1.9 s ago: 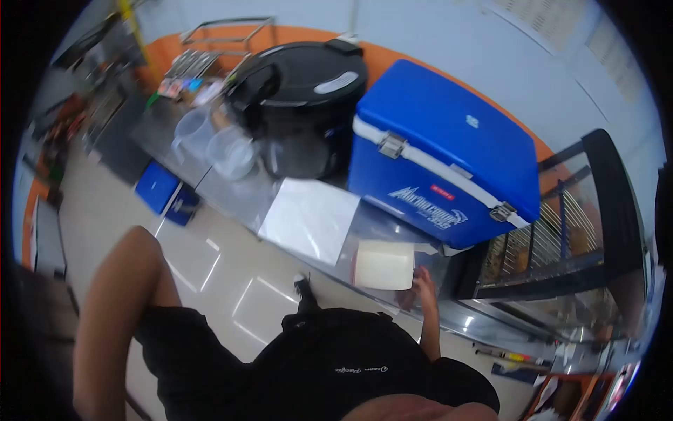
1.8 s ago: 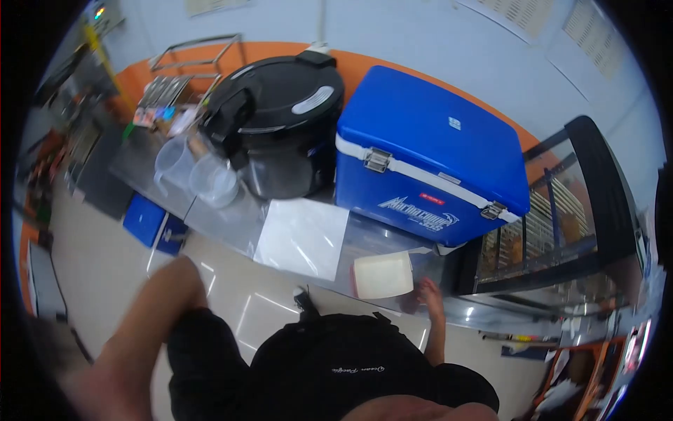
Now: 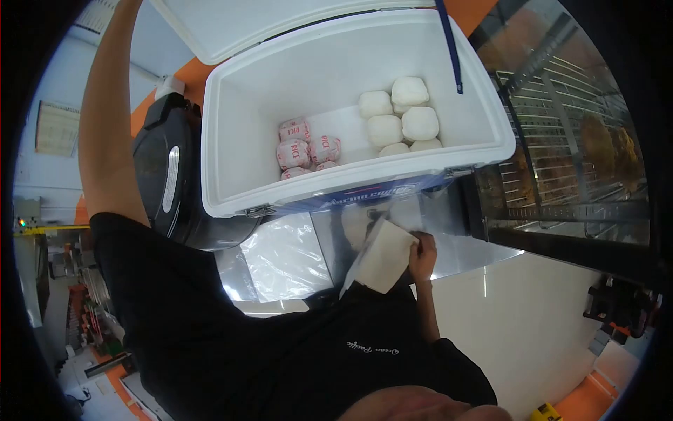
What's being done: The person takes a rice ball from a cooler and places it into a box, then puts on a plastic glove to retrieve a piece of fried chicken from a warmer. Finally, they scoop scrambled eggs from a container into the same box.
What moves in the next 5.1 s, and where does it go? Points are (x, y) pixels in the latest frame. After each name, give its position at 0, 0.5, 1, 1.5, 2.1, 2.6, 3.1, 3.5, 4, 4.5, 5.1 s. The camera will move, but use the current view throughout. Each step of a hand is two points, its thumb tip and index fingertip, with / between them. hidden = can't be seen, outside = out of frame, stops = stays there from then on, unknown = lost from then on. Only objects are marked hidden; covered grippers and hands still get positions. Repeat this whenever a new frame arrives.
red and white paper takeout box: hidden (403, 242) (401, 255) (401, 240) (399, 229) (400, 232) stops
blue cooler lid: hidden (294, 4) (294, 4) (294, 4) hidden hidden outside outside outside (371, 112) (426, 207)
white wrapped rice ball: (420, 123) (420, 123) (417, 125) (387, 98) (407, 256) (403, 237) (403, 237) (400, 237) (403, 240) (405, 241) (410, 250)

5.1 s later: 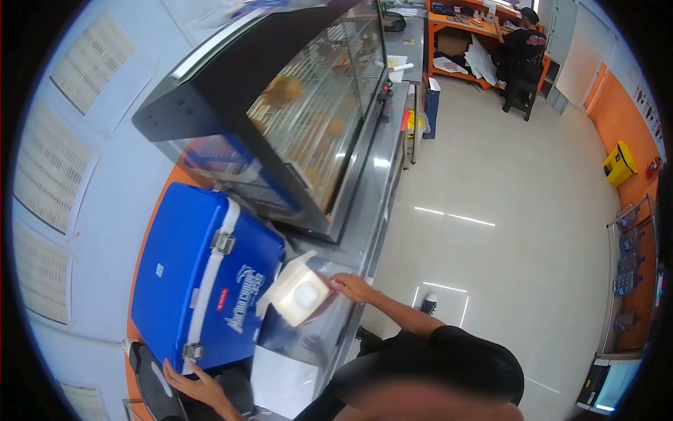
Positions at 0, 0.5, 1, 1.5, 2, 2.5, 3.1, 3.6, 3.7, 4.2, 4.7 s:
red and white paper takeout box: (300, 294) (300, 288) (306, 293) (351, 287) (402, 224) (421, 90) (396, 51) (404, 35) (400, 41) stops
blue cooler lid: (177, 272) (195, 260) (195, 260) (195, 260) hidden hidden hidden hidden hidden hidden hidden
white wrapped rice ball: (305, 295) (310, 293) (314, 292) (362, 255) (412, 214) (427, 87) (398, 52) (407, 34) (403, 39) (401, 43) (399, 47)
left hand: (189, 362)/(169, 360) (291, 303)/(291, 304) (316, 306)/(307, 310) (384, 286)/(371, 293) (435, 216)/(423, 224) (429, 90)/(421, 91) (396, 54)/(389, 54) (413, 32)/(411, 32) (406, 36)/(402, 37) (405, 41)/(397, 38) (409, 38)/(406, 37)
right hand: (336, 286)/(332, 279) (449, 245)/(436, 251) (453, 202)/(443, 211) (479, 164)/(474, 177) (498, 139)/(495, 153) (505, 125)/(500, 137) (507, 101)/(504, 111) (497, 86)/(495, 95) (496, 83)/(495, 92) (464, 50)/(463, 55) (422, 34)/(419, 34)

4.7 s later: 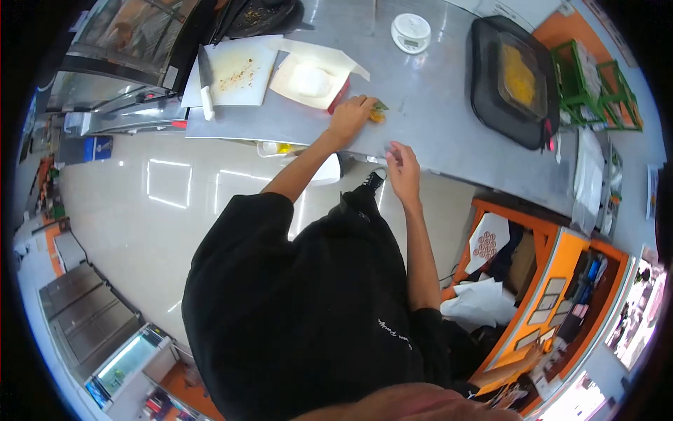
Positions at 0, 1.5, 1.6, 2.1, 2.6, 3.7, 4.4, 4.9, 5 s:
small clear condiment packet: (376, 111) (291, 68) (290, 67) hidden hidden (294, 67) stops
clear plastic glove: hidden hidden hidden (571, 122) (570, 121) (528, 202) (465, 271) (382, 319) (354, 323)
left hand: (370, 111)/(372, 102) (290, 62)/(287, 64) (292, 61)/(285, 60) (315, 76)/(295, 73) (486, 112)/(485, 112) (529, 170)/(526, 178) (458, 256)/(461, 246) (376, 290)/(366, 288) (349, 323)/(339, 321)
right hand: (390, 154)/(394, 144) (463, 153)/(458, 147) (500, 147)/(497, 140) (572, 123)/(576, 129) (572, 127)/(574, 127) (536, 209)/(533, 202) (490, 265)/(483, 268) (417, 304)/(389, 312) (384, 315)/(351, 318)

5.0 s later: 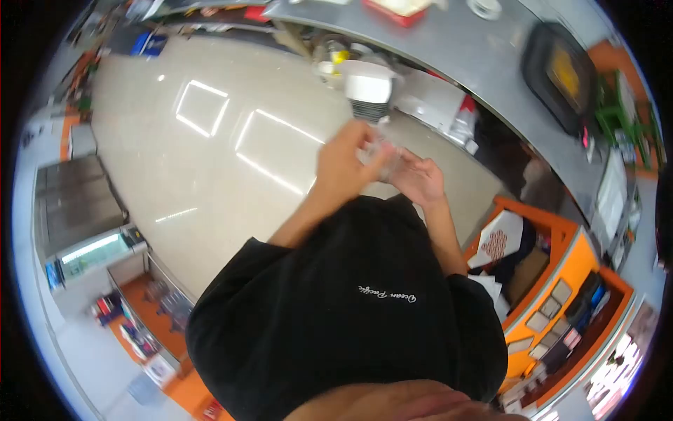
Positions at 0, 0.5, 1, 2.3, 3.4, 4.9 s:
clear plastic glove: (385, 156) (243, 141) (178, 107) outside outside hidden
left hand: (381, 147)/(370, 139) (240, 169)/(234, 169) (176, 117)/(174, 117) (167, 3)/(170, 2) (191, 3)/(189, 4) outside
right hand: (421, 160)/(382, 152) (257, 129)/(245, 122) (183, 97)/(184, 99) outside outside outside

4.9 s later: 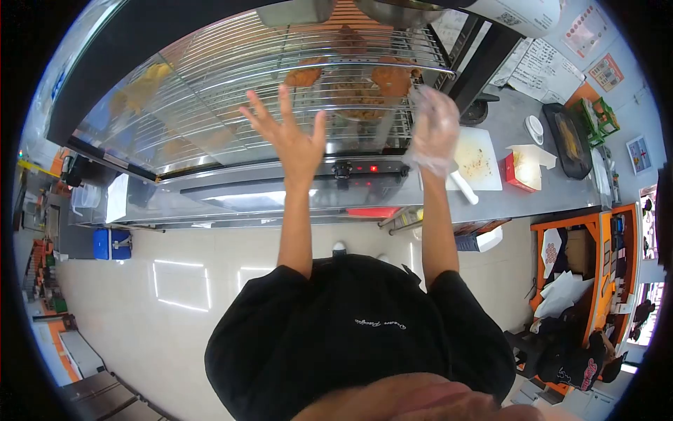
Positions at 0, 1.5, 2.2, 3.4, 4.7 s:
sliding glass warmer door: (331, 95) (258, 105) (290, 97) (362, 98) (379, 102)
piece of fried chicken: (392, 78) (385, 69) (468, 147) (540, 175) (537, 180)
left hand: (326, 113)/(286, 84) (274, 126)/(225, 100) (333, 116)/(272, 90) (410, 117)/(370, 87) outside
right hand: (419, 104)/(425, 88) (374, 73)/(389, 62) (485, 161)/(479, 132) (536, 172)/(537, 169) (500, 225)/(504, 220)

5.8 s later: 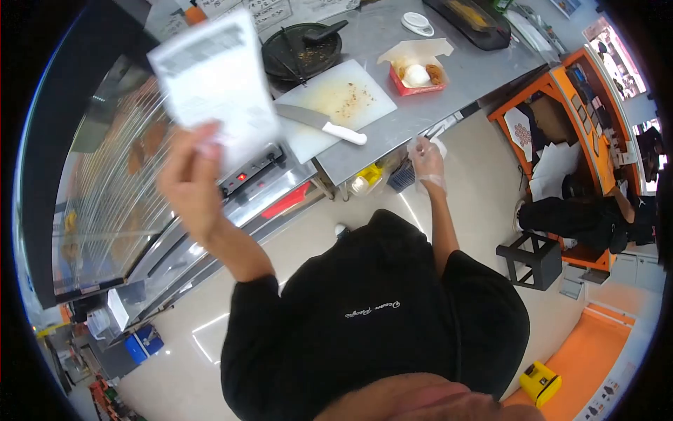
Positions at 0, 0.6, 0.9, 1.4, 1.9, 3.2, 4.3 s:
red and white paper takeout box: (416, 71) (419, 73) (437, 72) (466, 53) (471, 49) stops
white wrapped rice ball: (416, 75) (419, 75) (438, 76) (467, 58) stops
small clear condiment packet: (401, 73) (416, 70) (438, 72) (467, 53) (469, 49) (464, 56) (464, 56)
piece of fried chicken: (434, 74) (440, 70) (458, 71) (482, 58) (482, 47) (477, 50) (477, 50)
white paper receipt: (216, 89) (418, 155) (453, 116) (467, 95) (481, 91) (550, 100) hidden
left hand: (210, 144)/(204, 123) (428, 153)/(428, 138) (470, 115)/(467, 102) (484, 96)/(480, 85) (490, 74)/(485, 65) (543, 59)/(541, 56) (486, 32)/(472, 34)
right hand: (413, 149)/(416, 142) (444, 84)/(446, 81) (464, 82)/(466, 80) (487, 68)/(489, 68) (492, 59)/(491, 59) (563, 94)/(559, 93) (511, 25)/(507, 23)

